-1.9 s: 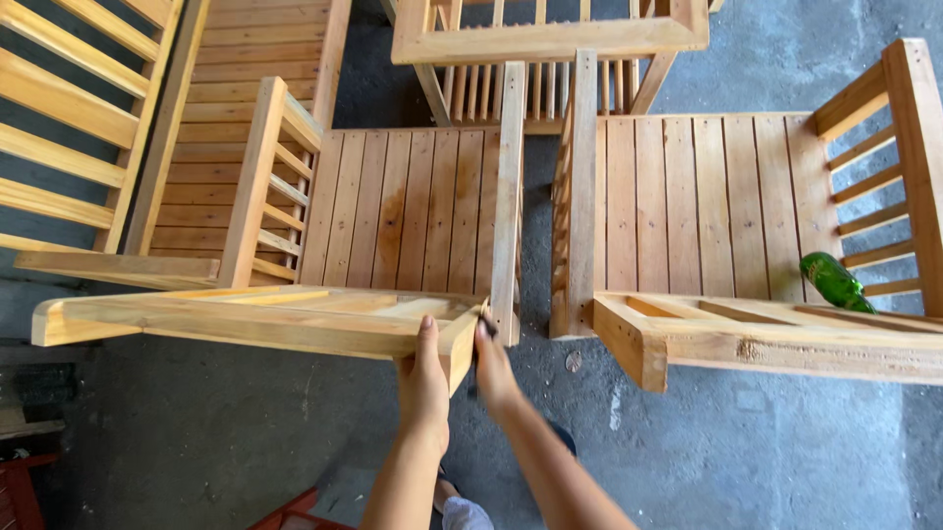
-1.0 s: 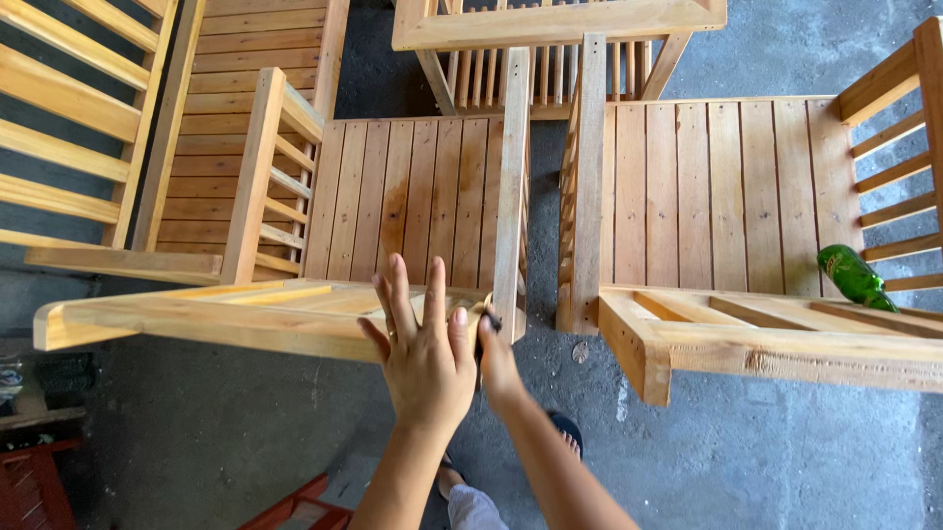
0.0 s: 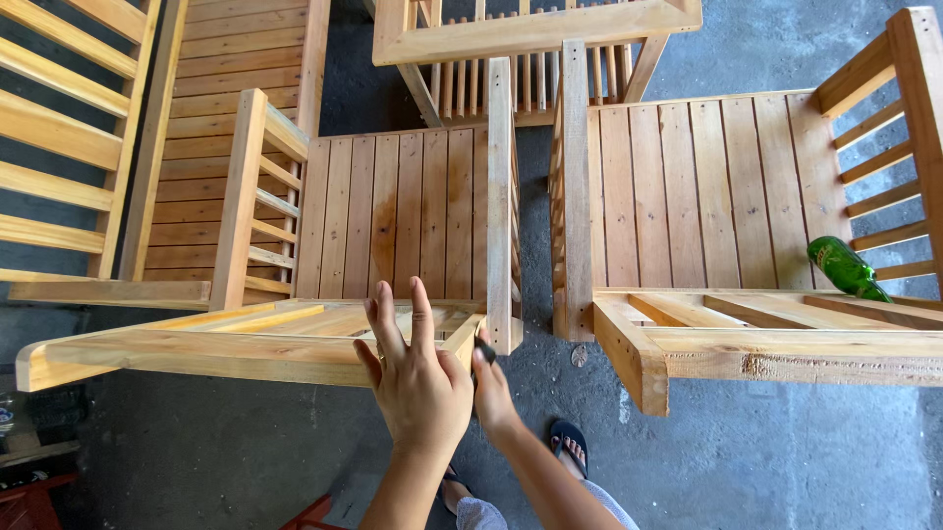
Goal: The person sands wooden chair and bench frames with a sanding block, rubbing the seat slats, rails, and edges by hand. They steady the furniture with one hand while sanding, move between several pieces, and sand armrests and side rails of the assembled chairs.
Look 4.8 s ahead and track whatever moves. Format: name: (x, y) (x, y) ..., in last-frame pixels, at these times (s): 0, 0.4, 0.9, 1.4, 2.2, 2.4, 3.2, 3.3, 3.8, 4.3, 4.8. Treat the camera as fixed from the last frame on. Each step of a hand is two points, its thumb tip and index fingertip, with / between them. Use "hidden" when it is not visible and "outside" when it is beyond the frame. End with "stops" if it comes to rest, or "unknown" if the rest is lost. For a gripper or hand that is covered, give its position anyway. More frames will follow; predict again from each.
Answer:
folded sandpaper sheet: (483, 349) (487, 390) (482, 320) (475, 315) (475, 315) (510, 270) (511, 223) (508, 248) (500, 131) (503, 238) (503, 164)
left hand: (437, 350)/(411, 280) (434, 345)/(410, 274) (436, 339)/(414, 278) (425, 313)/(402, 256) (464, 323)/(450, 288) (477, 268)/(481, 265) (485, 190)/(502, 198) (482, 200)/(492, 203) (475, 199)/(470, 186) (459, 203)/(452, 191) (482, 215)/(474, 207)
right hand: (478, 329)/(469, 315) (494, 347)/(479, 338) (479, 315)/(461, 301) (483, 324)/(474, 298) (475, 307)/(459, 309) (514, 248)/(503, 250) (515, 201)/(554, 171) (512, 225)/(552, 200) (509, 103)/(546, 76) (515, 216)/(548, 188) (515, 135)/(548, 106)

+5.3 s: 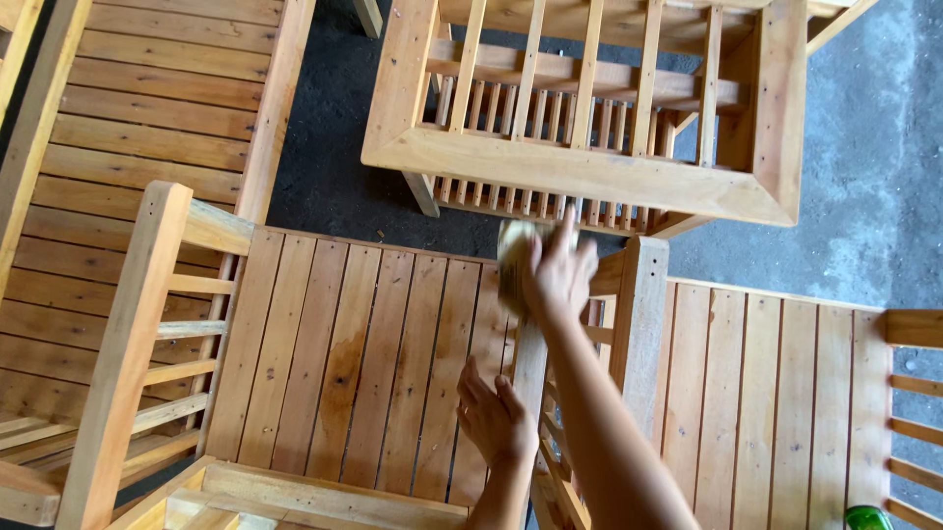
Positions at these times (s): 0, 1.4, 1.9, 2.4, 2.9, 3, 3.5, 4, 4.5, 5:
folded sandpaper sheet: (517, 258) (508, 247) (515, 237) (519, 233) (519, 223) (529, 245) (535, 240) (540, 230) (512, 408) (508, 483)
left hand: (499, 378)/(471, 358) (487, 380)/(462, 357) (487, 382)/(462, 359) (487, 377)/(464, 357) (489, 381)/(469, 361) (491, 383)/(471, 363) (485, 379)/(468, 361) (484, 371)/(463, 349) (446, 415)/(449, 391) (468, 480)/(467, 405)
right hand: (531, 244)/(577, 214) (512, 226)/(528, 247) (515, 238)/(532, 217) (514, 244)/(536, 219) (515, 237)/(527, 210) (514, 293)/(540, 243) (519, 279)/(551, 231) (526, 258)/(551, 206) (482, 445)/(525, 393) (480, 526)/(519, 467)

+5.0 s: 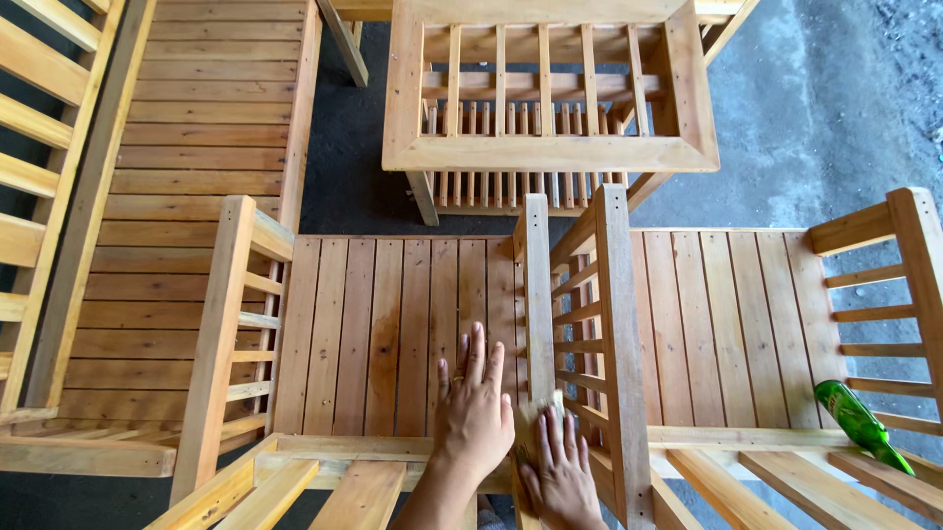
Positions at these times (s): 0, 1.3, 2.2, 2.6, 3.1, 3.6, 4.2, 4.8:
folded sandpaper sheet: (536, 420) (541, 425) (533, 305) (543, 407) (543, 398) (545, 319) (541, 335) (540, 302)
left hand: (505, 394)/(495, 337) (496, 392)/(484, 327) (504, 424)/(496, 359) (509, 419)/(497, 351) (514, 415)/(507, 343) (520, 414)/(516, 340) (511, 407)/(505, 338) (511, 411)/(507, 339)
right hand: (519, 459)/(543, 405) (528, 443)/(569, 403) (534, 314)/(549, 305) (540, 412)/(569, 383) (538, 399)/(570, 372) (537, 324)/(563, 305) (540, 339)/(565, 320) (541, 294)/(575, 277)

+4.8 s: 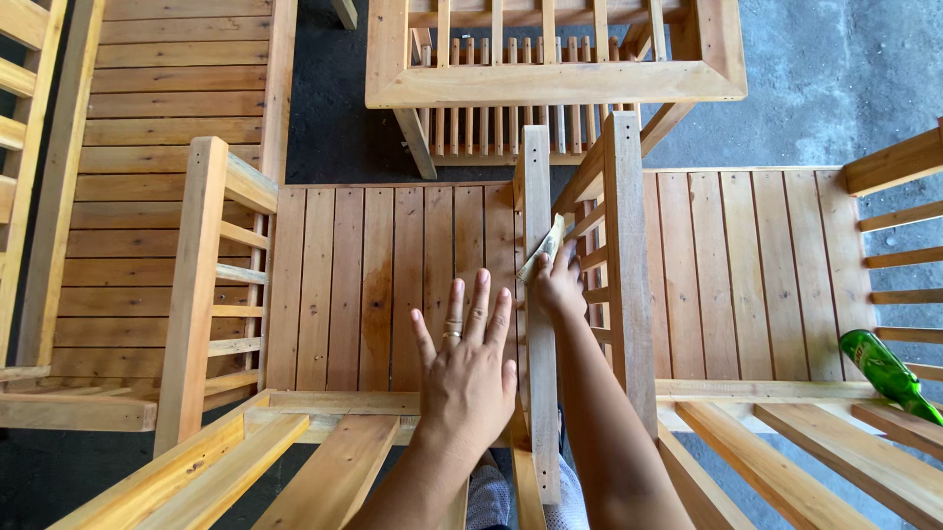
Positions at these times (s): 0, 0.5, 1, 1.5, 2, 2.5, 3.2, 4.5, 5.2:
folded sandpaper sheet: (542, 252) (546, 271) (559, 331) (553, 321) (525, 179) (542, 261) (541, 269) (541, 353) (548, 379)
left hand: (508, 363)/(504, 286) (511, 361)/(506, 284) (511, 364)/(503, 292) (504, 368)/(493, 290) (500, 375)/(485, 294) (508, 387)/(493, 306) (501, 381)/(484, 302) (511, 400)/(493, 318) (539, 449)/(510, 394)
right hand: (543, 243)/(580, 224) (545, 266)/(575, 253) (527, 358)/(549, 315) (513, 355)/(540, 306) (501, 194)/(534, 146) (505, 293)/(540, 245) (505, 313)/(540, 262) (523, 385)/(545, 340) (540, 401)/(561, 351)

